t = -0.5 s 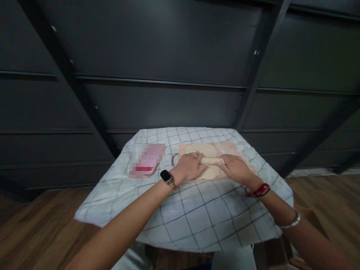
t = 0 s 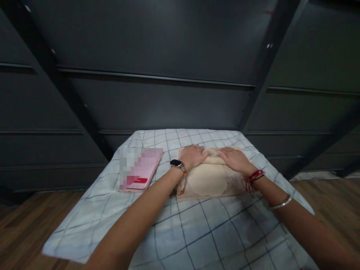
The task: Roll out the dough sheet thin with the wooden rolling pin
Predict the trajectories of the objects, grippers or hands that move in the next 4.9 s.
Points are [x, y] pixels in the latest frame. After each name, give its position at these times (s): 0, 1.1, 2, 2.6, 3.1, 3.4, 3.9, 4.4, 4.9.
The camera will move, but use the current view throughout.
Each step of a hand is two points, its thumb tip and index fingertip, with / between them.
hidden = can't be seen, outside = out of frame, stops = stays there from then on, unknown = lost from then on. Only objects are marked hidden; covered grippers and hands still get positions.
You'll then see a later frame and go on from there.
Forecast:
wooden rolling pin: [213, 160] [214, 162] [213, 161] [210, 156] [213, 164] [216, 174] [201, 165] [197, 157] [201, 163]
left hand: [210, 152]/[202, 154] [210, 158]/[204, 158] [211, 156]/[204, 156] [207, 144]/[203, 147] [214, 166]/[206, 161] [216, 188]/[209, 172] [196, 159]/[189, 159] [188, 144]/[184, 146] [196, 159]/[193, 160]
right hand: [219, 153]/[217, 154] [220, 157]/[218, 156] [218, 157]/[216, 155] [215, 147]/[213, 148] [220, 160]/[217, 158] [222, 176]/[219, 169] [202, 157]/[198, 153] [196, 143]/[196, 144] [203, 157]/[201, 156]

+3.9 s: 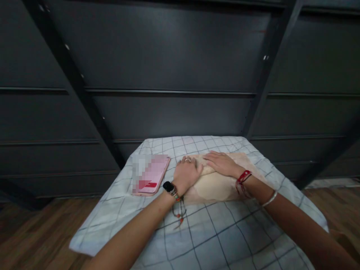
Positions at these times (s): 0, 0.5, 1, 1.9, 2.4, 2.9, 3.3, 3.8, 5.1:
wooden rolling pin: [206, 170] [202, 162] [206, 168] [206, 172] [201, 165] [203, 164] [210, 173] [217, 177] [217, 176]
left hand: [201, 164]/[195, 164] [194, 150]/[190, 152] [201, 164]/[199, 165] [204, 165]/[197, 166] [194, 153]/[191, 155] [196, 158]/[194, 160] [204, 174]/[201, 169] [206, 172]/[207, 170] [206, 168]/[205, 168]
right hand: [207, 162]/[203, 158] [201, 148]/[202, 150] [208, 162]/[206, 161] [205, 166]/[207, 166] [202, 154]/[200, 155] [204, 155]/[203, 156] [214, 169]/[211, 171] [224, 170]/[220, 171] [228, 170]/[223, 169]

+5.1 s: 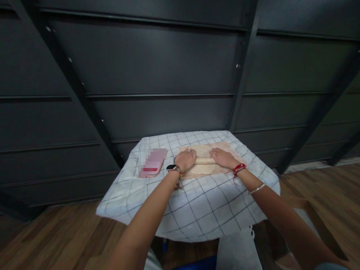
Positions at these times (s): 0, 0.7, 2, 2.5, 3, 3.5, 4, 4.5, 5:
left hand: [195, 154]/[195, 156] [197, 152]/[196, 154] [199, 154]/[197, 156] [200, 151]/[199, 154] [200, 155]/[198, 158] [198, 160]/[198, 158] [199, 166]/[199, 161] [193, 143]/[192, 145] [194, 145]/[192, 148]
right hand: [212, 155]/[209, 155] [212, 154]/[211, 151] [214, 156]/[209, 154] [212, 153]/[208, 153] [213, 160]/[210, 158] [212, 164]/[208, 160] [213, 168]/[209, 164] [206, 145]/[207, 147] [206, 147]/[206, 148]

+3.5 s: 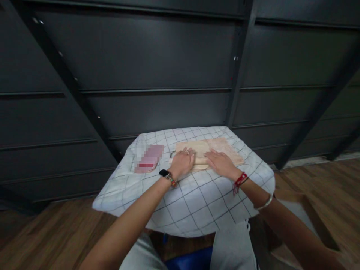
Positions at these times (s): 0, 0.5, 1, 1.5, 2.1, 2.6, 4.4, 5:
wooden rolling pin: [201, 160] [201, 162] [196, 151] [197, 151] [202, 160] [196, 149] [197, 152] [194, 145]
left hand: [193, 155]/[194, 153] [194, 161]/[194, 156] [189, 138]/[187, 140] [189, 140]/[188, 143] [196, 161]/[196, 155] [188, 141]/[187, 142] [192, 151]/[190, 150] [188, 136]/[185, 140]
right hand: [207, 159]/[204, 155] [208, 163]/[205, 159] [202, 140]/[203, 142] [202, 142]/[202, 144] [208, 161]/[207, 157] [201, 141]/[203, 143] [202, 150]/[204, 150] [199, 136]/[199, 136]

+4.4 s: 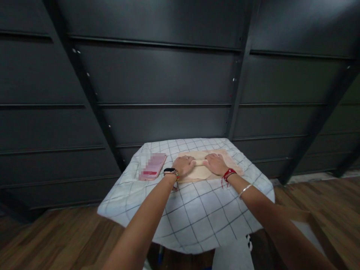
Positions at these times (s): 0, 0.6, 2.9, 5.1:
wooden rolling pin: [199, 163] [196, 155] [201, 155] [198, 156]
left hand: [194, 161]/[192, 160] [191, 147]/[188, 151] [199, 155]/[196, 155] [193, 154]/[192, 156]
right hand: [204, 161]/[206, 161] [201, 147]/[201, 147] [203, 150]/[202, 152] [203, 152]/[204, 156]

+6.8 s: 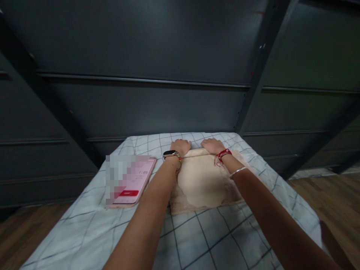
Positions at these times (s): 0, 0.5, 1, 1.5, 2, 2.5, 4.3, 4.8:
wooden rolling pin: [197, 152] [204, 163] [205, 172] [203, 160] [205, 169] [209, 178] [209, 166] [209, 166]
left hand: [190, 142]/[187, 146] [198, 163]/[193, 162] [199, 177]/[196, 164] [196, 150]/[192, 154] [198, 166]/[197, 166] [200, 176]/[200, 169] [200, 157]/[197, 160] [200, 158]/[196, 160]
right hand: [204, 145]/[203, 147] [210, 163]/[212, 161] [214, 175]/[213, 167] [207, 154]/[208, 157] [213, 170]/[211, 168] [219, 175]/[214, 170] [215, 157]/[212, 155] [213, 160]/[209, 159]

